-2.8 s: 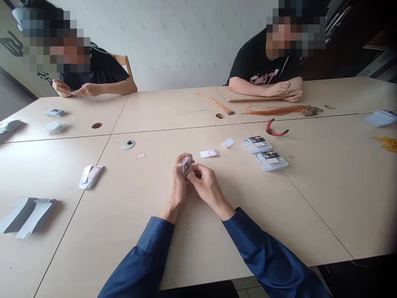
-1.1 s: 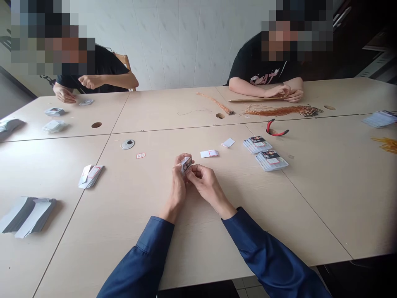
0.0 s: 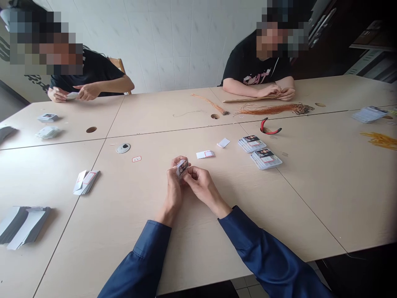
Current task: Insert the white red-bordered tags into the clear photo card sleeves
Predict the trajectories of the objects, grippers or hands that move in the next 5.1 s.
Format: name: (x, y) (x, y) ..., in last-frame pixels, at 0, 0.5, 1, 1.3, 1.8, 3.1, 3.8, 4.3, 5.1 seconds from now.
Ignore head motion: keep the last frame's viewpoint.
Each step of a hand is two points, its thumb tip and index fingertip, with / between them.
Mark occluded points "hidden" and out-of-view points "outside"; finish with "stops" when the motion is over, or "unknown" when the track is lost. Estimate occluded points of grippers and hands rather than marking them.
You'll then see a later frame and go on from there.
left hand: (177, 165)/(185, 162) (179, 165)/(187, 162) (178, 164)/(186, 162) (177, 163)/(185, 161) (178, 164)/(186, 162) (171, 164)/(177, 159) (171, 165)/(177, 159) (170, 163)/(176, 157) (176, 159)/(184, 152)
right hand: (182, 174)/(184, 180) (182, 174)/(185, 180) (182, 174)/(186, 180) (182, 173)/(184, 178) (183, 174)/(186, 179) (184, 171)/(182, 174) (182, 174)/(179, 172) (182, 173)/(183, 174) (192, 166)/(190, 158)

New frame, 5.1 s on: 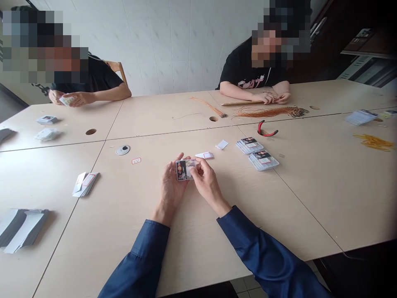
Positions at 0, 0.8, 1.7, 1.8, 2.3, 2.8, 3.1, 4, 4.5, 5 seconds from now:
clear photo card sleeve: (186, 170) (189, 173) (187, 173) (187, 174) (188, 173) (187, 175) (187, 174) (187, 175) (181, 174) (178, 175)
left hand: (175, 160)/(183, 154) (182, 164)/(191, 163) (181, 164)/(191, 164) (181, 165)/(191, 163) (181, 165)/(190, 164) (180, 165)/(188, 163) (180, 165)/(188, 163) (179, 165)/(187, 164) (174, 164)/(181, 162) (171, 164)/(174, 165)
right hand: (192, 167)/(190, 160) (190, 172)/(191, 163) (190, 172)/(189, 163) (190, 171)/(188, 163) (189, 173)/(189, 164) (189, 173)/(188, 164) (189, 172)/(187, 164) (189, 174)/(187, 164) (187, 172)/(182, 165) (184, 175)/(178, 175)

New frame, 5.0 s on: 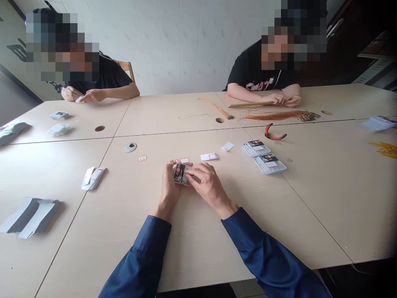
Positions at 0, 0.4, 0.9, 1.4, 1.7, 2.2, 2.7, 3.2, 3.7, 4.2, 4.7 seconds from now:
left hand: (177, 163)/(179, 163) (179, 159)/(186, 159) (174, 159)/(182, 162) (175, 160)/(184, 163) (178, 160)/(188, 162) (179, 161)/(188, 164) stops
right hand: (189, 174)/(183, 174) (191, 172)/(187, 168) (188, 173)/(184, 170) (189, 174)/(186, 173) (188, 174)/(188, 176) (190, 175)/(191, 179) stops

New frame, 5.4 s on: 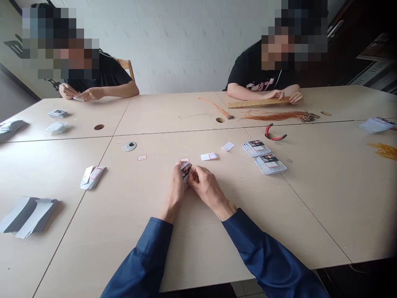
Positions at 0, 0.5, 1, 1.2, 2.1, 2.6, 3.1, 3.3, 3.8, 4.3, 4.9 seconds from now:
clear photo card sleeve: (186, 174) (185, 173) (183, 173) (184, 173) (182, 173) (181, 174) (181, 174) (181, 173) (181, 173) (179, 169) (190, 173)
left hand: (181, 162)/(189, 164) (179, 162)/(187, 164) (176, 162)/(186, 163) (179, 162)/(187, 164) (173, 160)/(185, 161) (173, 161)/(185, 163) (172, 162)/(184, 164) (173, 162)/(185, 164) (174, 162)/(183, 164) (168, 159)/(182, 156) (185, 164)/(194, 163)
right hand: (190, 174)/(192, 179) (190, 174)/(191, 178) (190, 176)/(191, 177) (189, 174)/(191, 178) (188, 173)/(195, 180) (186, 178)/(189, 181) (186, 178)/(189, 181) (185, 178)/(189, 181) (186, 178)/(189, 180) (190, 169)/(191, 168) (197, 164)/(193, 163)

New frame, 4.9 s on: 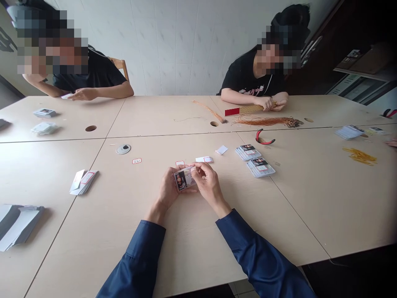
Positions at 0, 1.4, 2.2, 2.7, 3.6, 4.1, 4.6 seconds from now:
clear photo card sleeve: (185, 178) (179, 173) (178, 175) (179, 174) (185, 174) stops
left hand: (181, 169)/(190, 167) (172, 164)/(180, 163) (172, 163)/(181, 165) (174, 165)/(183, 165) (180, 164)/(190, 169) stops
right hand: (193, 169)/(188, 167) (193, 170)/(192, 171) (196, 166)/(194, 171) (187, 171)/(188, 176) (186, 173)/(189, 181) stops

